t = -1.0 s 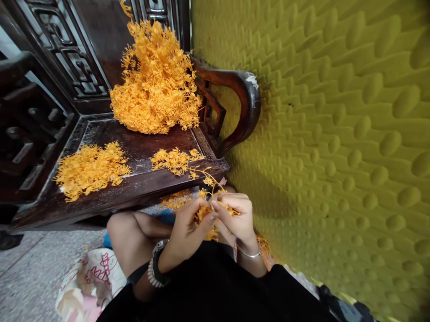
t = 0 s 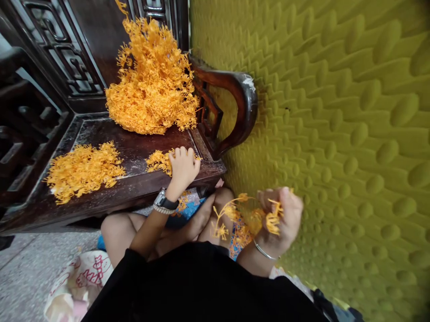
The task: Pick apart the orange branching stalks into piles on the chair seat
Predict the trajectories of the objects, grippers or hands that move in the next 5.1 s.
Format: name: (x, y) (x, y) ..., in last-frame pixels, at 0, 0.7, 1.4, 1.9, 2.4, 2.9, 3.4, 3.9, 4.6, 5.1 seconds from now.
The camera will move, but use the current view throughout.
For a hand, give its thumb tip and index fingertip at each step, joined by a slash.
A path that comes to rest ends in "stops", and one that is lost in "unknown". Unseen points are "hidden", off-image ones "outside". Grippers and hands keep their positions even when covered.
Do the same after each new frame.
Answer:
orange branching stalk: (254, 216) (216, 206) (222, 193) (222, 207) (205, 200) (208, 210) (213, 213) (225, 209) (230, 230) (230, 234)
left hand: (194, 159)/(192, 156) (212, 198)/(207, 215) (176, 160)/(175, 166) (193, 155)/(196, 155) (213, 199)/(207, 194) (210, 206)/(208, 216) (183, 188)/(184, 202) (190, 156)/(191, 152) (203, 183)/(212, 185) (221, 200)/(222, 200)
right hand: (282, 187)/(278, 213) (218, 181)/(228, 201) (246, 180)/(246, 199) (239, 174)/(238, 193) (213, 181)/(213, 191) (210, 189)/(216, 202) (261, 176)/(255, 195) (277, 182)/(266, 201) (287, 196)/(272, 214) (285, 197)/(270, 214)

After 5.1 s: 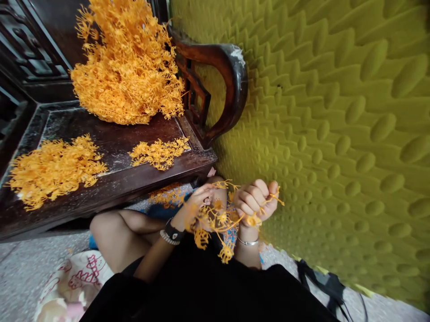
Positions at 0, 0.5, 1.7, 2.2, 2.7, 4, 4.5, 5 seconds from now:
orange branching stalk: (223, 221) (217, 234) (224, 223) (256, 224) (258, 186) (238, 185) (215, 198) (228, 224)
left hand: (213, 188)/(215, 189) (213, 185)/(212, 185) (205, 192)/(207, 194) (167, 208)/(177, 211) unknown
right hand: (277, 182)/(262, 199) (268, 187)/(257, 206) (286, 190)/(274, 205) (328, 195)/(323, 214) (307, 171)/(301, 186) (302, 157)/(279, 177) (222, 167)/(222, 184) (269, 169)/(268, 187)

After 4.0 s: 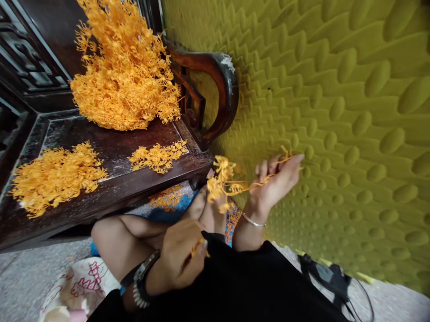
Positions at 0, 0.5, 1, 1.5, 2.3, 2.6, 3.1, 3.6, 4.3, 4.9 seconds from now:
orange branching stalk: (235, 183) (214, 196) (227, 220) (230, 208) (222, 207) (212, 196) (224, 202) (216, 202) (203, 199) (207, 198)
left hand: (203, 236)/(209, 248) (211, 191)/(212, 190) (181, 197)/(182, 213) (175, 192)/(176, 192) (203, 201)/(204, 197) unknown
right hand: (293, 154)/(273, 174) (219, 167)/(220, 183) (262, 166)/(263, 183) (271, 158)/(265, 178) (261, 154)/(259, 172) (240, 157)/(243, 168) (265, 174)/(256, 175) (261, 210)/(212, 192) (203, 191)/(204, 199) (219, 183)/(223, 194)

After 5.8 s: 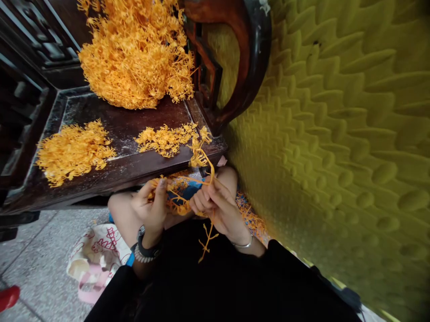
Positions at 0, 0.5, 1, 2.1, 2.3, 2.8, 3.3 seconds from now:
orange branching stalk: (198, 190) (225, 180) (217, 181) (211, 188) (209, 188) (203, 174) (195, 185)
left hand: (164, 180)/(171, 185) (105, 176)/(117, 187) (173, 189)/(177, 193) (210, 211)/(208, 235) (208, 219)/(208, 247) (207, 200)/(213, 206) (205, 196)/(197, 192)
right hand: (208, 184)/(211, 199) (247, 170)/(247, 190) (245, 162)/(243, 181) (252, 154)/(249, 178) (265, 152)/(264, 177) (231, 155)/(236, 168) (221, 160)/(223, 173)

